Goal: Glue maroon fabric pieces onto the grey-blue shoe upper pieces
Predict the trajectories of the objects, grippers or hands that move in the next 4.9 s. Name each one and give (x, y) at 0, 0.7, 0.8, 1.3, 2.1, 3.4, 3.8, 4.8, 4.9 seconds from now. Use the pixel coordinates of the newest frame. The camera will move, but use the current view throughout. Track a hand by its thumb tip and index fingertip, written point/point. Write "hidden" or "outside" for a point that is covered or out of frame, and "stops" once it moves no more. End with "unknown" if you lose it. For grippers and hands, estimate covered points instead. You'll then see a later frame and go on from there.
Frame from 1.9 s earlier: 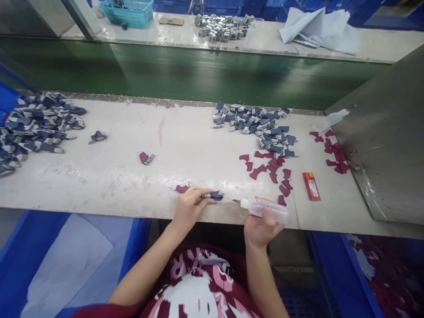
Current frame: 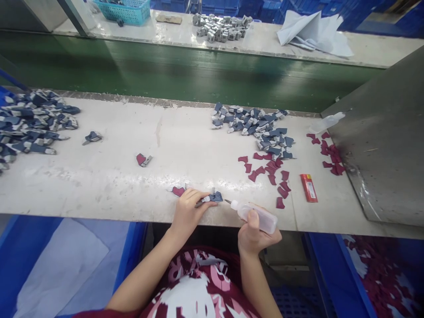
translucent glue bottle: (256, 216) (244, 212) (244, 212) (242, 211) (254, 213) (228, 183) stops
grey-blue shoe upper piece: hidden (316, 100) (316, 100) (316, 100) (316, 100) (316, 100) (286, 76) (247, 92) (247, 92)
maroon fabric piece: (280, 203) (280, 203) (280, 203) (280, 203) (280, 203) (280, 203) (283, 196) (232, 213) (224, 215)
left hand: (217, 200)/(212, 198) (217, 202)/(211, 198) (217, 202)/(211, 198) (217, 203)/(211, 199) (217, 202)/(211, 197) (249, 78)/(259, 75) (264, 99)/(264, 93) (206, 198)/(210, 194) (208, 204)/(212, 198)
right hand: (248, 209)/(248, 209) (237, 205)/(237, 205) (237, 205)/(237, 205) (235, 205)/(234, 206) (252, 204)/(250, 211) (281, 202)/(291, 198) (288, 200)/(275, 201) (233, 216)/(234, 212) (227, 218)/(227, 215)

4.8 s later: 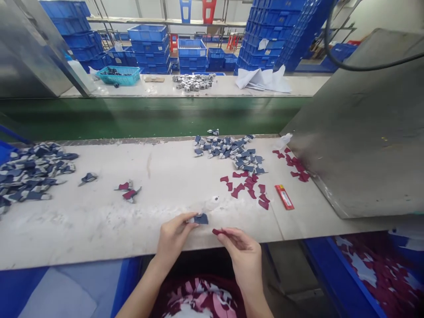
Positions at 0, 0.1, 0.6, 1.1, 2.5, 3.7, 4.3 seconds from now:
grey-blue shoe upper piece: (199, 219) (201, 222) (200, 232) (205, 240) (211, 236) (214, 235) (211, 247)
maroon fabric piece: (217, 231) (209, 234) (200, 238) (204, 249) (211, 229) (218, 237) (210, 240)
left hand: (194, 221)/(198, 216) (195, 226)/(198, 219) (197, 241)/(196, 231) (203, 251)/(200, 241) (189, 217)/(199, 216) (201, 238)/(213, 233) (202, 242)/(208, 241)
right hand: (218, 234)/(220, 230) (211, 236)/(212, 234) (205, 240)/(205, 237) (207, 247)/(206, 233) (213, 239)/(210, 231) (216, 243)/(217, 228) (209, 245)/(212, 245)

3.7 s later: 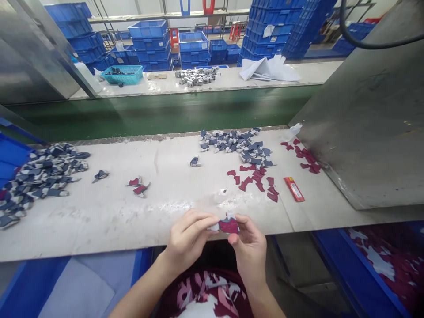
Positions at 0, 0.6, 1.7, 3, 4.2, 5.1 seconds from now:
grey-blue shoe upper piece: (225, 225) (223, 236) (221, 230) (213, 230) (125, 202) hidden
maroon fabric piece: (229, 226) (221, 229) (225, 230) (218, 234) (123, 208) hidden
left hand: (212, 228)/(224, 222) (213, 231)/(219, 230) (227, 235)/(224, 224) (210, 235)/(210, 221) (124, 198)/(116, 194) unknown
right hand: (226, 232)/(227, 219) (220, 234)/(223, 234) (227, 229)/(227, 234) (217, 230)/(214, 225) (217, 214)/(215, 208) unknown

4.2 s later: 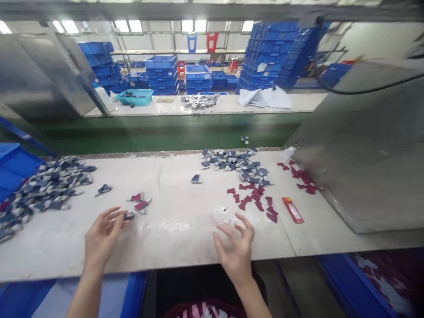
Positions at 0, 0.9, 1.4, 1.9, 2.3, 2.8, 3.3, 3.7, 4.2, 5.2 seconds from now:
translucent glue bottle: (221, 215) hidden hidden (261, 242) (244, 244) (241, 240) (244, 241) (248, 245) (240, 241) (246, 243)
grey-blue shoe upper piece: (244, 140) hidden hidden (219, 219) (211, 232) stops

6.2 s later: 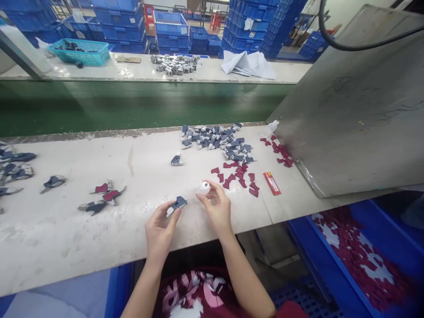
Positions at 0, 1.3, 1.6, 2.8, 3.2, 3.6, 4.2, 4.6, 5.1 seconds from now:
grey-blue shoe upper piece: (177, 205) (194, 214) (193, 213) (202, 219) (206, 226) (206, 226) (205, 227) (204, 225) (207, 223)
maroon fabric piece: (254, 193) (212, 231) (213, 230) (208, 221) (209, 233) (207, 231) (208, 229) (209, 228) (210, 226)
left hand: (180, 208)/(177, 203) (197, 218)/(193, 210) (198, 217)/(194, 209) (209, 225)/(203, 212) (211, 233)/(209, 219) (214, 232)/(210, 220) (212, 232)/(211, 223) (210, 229)/(209, 220) (206, 233)/(212, 219)
right hand: (198, 194)/(206, 181) (216, 235)/(210, 232) (214, 242)/(208, 235) (214, 226)/(211, 220) (214, 230)/(209, 225) (214, 229)/(207, 221) (213, 228)/(206, 219) (210, 228)/(204, 218) (213, 223)/(206, 218)

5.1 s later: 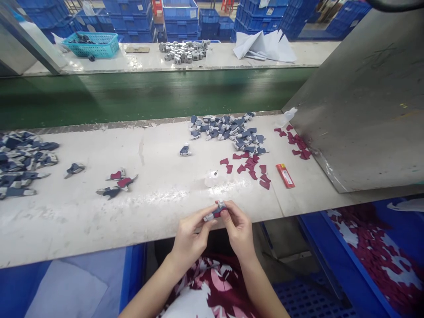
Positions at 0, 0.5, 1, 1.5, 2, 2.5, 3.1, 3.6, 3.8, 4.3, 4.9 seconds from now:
translucent glue bottle: (211, 179) (211, 179) (211, 179) (211, 179) (211, 179) (222, 190) (239, 208) (233, 212) (233, 211) (235, 210) (243, 215)
grey-blue shoe upper piece: (185, 151) (185, 151) (185, 151) (185, 151) (185, 151) (185, 151) (201, 202) stops
grey-blue shoe upper piece: (215, 211) (214, 219) (210, 213) (209, 210) (136, 187) (135, 184) (133, 180) stops
maroon fabric piece: (218, 214) (216, 215) (215, 212) (213, 212) (138, 187) (135, 185) (132, 182) stops
left hand: (215, 220)/(220, 207) (216, 218)/(221, 213) (212, 214)/(214, 208) (215, 218)/(211, 205) (138, 193)/(137, 184) (167, 148)/(183, 144) (194, 202)/(197, 198) (201, 204)/(200, 202) stops
right hand: (222, 211)/(214, 206) (221, 218)/(216, 217) (218, 218)/(219, 204) (216, 218)/(215, 203) (208, 206)/(207, 193) (211, 198)/(213, 186) (229, 206)/(231, 200) (227, 206)/(227, 203) (228, 206)/(227, 203) (230, 205)/(228, 203) (238, 208)/(235, 209)

